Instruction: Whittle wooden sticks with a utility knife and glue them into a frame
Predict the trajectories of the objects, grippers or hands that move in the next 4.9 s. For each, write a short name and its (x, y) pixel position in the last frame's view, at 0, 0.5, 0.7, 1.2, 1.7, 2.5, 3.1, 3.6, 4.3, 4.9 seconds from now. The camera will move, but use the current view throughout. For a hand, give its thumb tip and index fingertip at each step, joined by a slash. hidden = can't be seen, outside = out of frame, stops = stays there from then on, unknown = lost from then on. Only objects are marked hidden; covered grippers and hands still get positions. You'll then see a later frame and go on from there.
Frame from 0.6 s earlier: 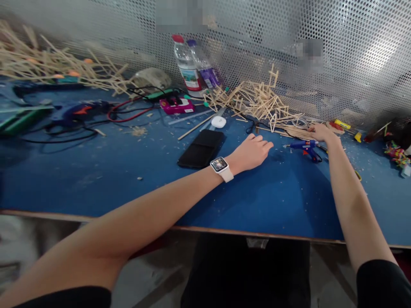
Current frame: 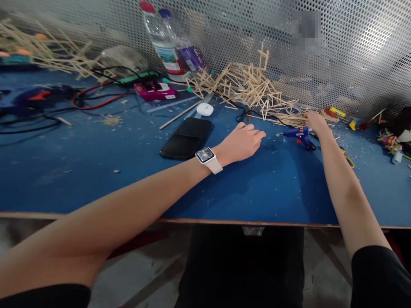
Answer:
thin wooden stick: hidden hidden hidden hidden hidden hidden (298, 109) (302, 109) (283, 104) (267, 110)
thin wooden stick: hidden hidden hidden hidden hidden hidden (298, 106) (302, 105) (283, 98) (266, 106)
left hand: (259, 140)/(263, 140) (259, 138)/(262, 139) (259, 138)/(262, 138) (259, 139)/(261, 139) (259, 139)/(261, 139) (258, 139)/(261, 138) (258, 138)/(260, 137) (258, 139)/(260, 138) (219, 128)/(199, 125) (215, 132)/(205, 124)
right hand: (306, 121)/(302, 121) (307, 119)/(304, 116) (309, 114)/(306, 115) (306, 118)/(304, 123) (305, 117)/(303, 122) (304, 119)/(304, 115) (309, 111)/(307, 106) (312, 104)/(311, 106) (292, 89)/(295, 100) (282, 95)/(290, 104)

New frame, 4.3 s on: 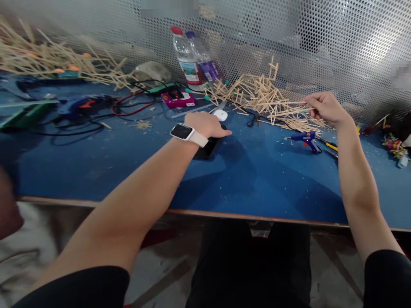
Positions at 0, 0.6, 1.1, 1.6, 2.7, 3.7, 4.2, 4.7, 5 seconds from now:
thin wooden stick: (290, 110) (276, 115) (256, 156) (259, 168) (280, 169) stops
thin wooden stick: (290, 104) (276, 112) (257, 151) (261, 162) (280, 168) (281, 168) (279, 166) stops
yellow and black utility knife: (329, 145) (329, 145) (329, 145) (329, 145) hidden (340, 138) (337, 129) (350, 186) (351, 219)
clear plastic triangle ruler: hidden hidden hidden (353, 177) (353, 177) (353, 177) (353, 177) (348, 180) (346, 194)
left hand: (230, 131)/(212, 129) (227, 135)/(217, 128) (228, 137)/(218, 126) (228, 136)/(217, 127) (274, 168)/(275, 172) (275, 168)/(273, 172) (273, 165)/(270, 169) stops
right hand: (299, 96)/(302, 106) (291, 102)/(298, 110) (269, 142)/(273, 141) (284, 167)/(282, 161) (302, 147)/(305, 144) (337, 142)/(336, 138) (321, 129)/(323, 125) (353, 188)/(348, 178) (355, 217)/(341, 199)

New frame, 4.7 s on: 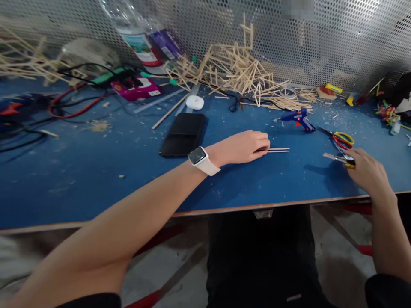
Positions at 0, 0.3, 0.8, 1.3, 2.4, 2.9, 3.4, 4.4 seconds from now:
thin wooden stick: (272, 151) (273, 152) (275, 152) (274, 152) (274, 153) (275, 153) (272, 152) (261, 144)
thin wooden stick: (272, 149) (273, 148) (274, 148) (274, 148) (274, 149) (275, 149) (272, 149) (269, 134)
yellow and black utility knife: (344, 160) (347, 191) (370, 197) (373, 196) (346, 189) (317, 199) (326, 179) (284, 154)
clear plastic triangle ruler: (343, 155) (341, 169) (351, 176) (350, 186) (331, 180) (298, 188) (299, 169) (267, 168)
left hand: (267, 151)/(262, 155) (267, 150)/(262, 154) (266, 150)/(262, 154) (267, 150)/(262, 154) (267, 151)/(262, 155) (267, 151)/(262, 155) (266, 152)/(259, 155) (253, 141)/(257, 150)
right hand: (348, 161)/(342, 153) (350, 188)/(337, 174) (360, 179)/(355, 174) (372, 191)/(352, 183) (360, 192)/(337, 182) (320, 187)/(302, 187) (322, 171)/(304, 172) (282, 149)/(274, 145)

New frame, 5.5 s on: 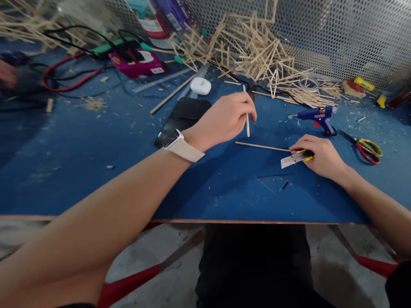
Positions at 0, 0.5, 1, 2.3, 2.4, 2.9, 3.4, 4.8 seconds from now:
thin wooden stick: (247, 113) (292, 157) (260, 176) (244, 184) (244, 183) (248, 176) (266, 161) (272, 138)
thin wooden stick: (263, 147) (283, 141) stops
yellow and black utility knife: (301, 157) (315, 162) (331, 157) (275, 213) (274, 212) (273, 210) (287, 177) (308, 165)
left hand: (246, 110)/(253, 123) (273, 150)/(284, 151) (267, 123)/(266, 124) unknown
right hand: (304, 154)/(288, 152) (304, 144)/(295, 142) (317, 138)/(305, 140) (265, 212)/(256, 191) (265, 211)/(256, 190) (270, 198)/(259, 185) (290, 169)/(276, 163) (298, 154)/(291, 152)

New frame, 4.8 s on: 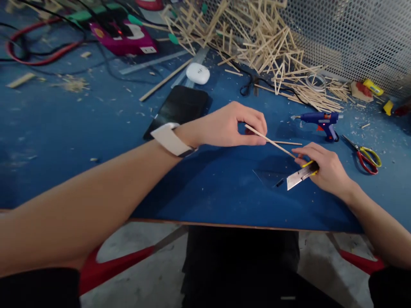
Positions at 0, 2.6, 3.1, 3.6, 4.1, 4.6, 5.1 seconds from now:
thin wooden stick: (272, 143) (289, 159) (279, 165) (276, 175) (276, 176) (277, 177) (281, 176)
yellow and black utility knife: (306, 173) hidden (301, 178) (303, 192) (302, 190) (300, 189) (310, 186)
left hand: (266, 144)/(260, 147) (269, 153)/(273, 159) (268, 162)/(264, 168) (269, 174)/(266, 181) (269, 176)/(270, 183) stops

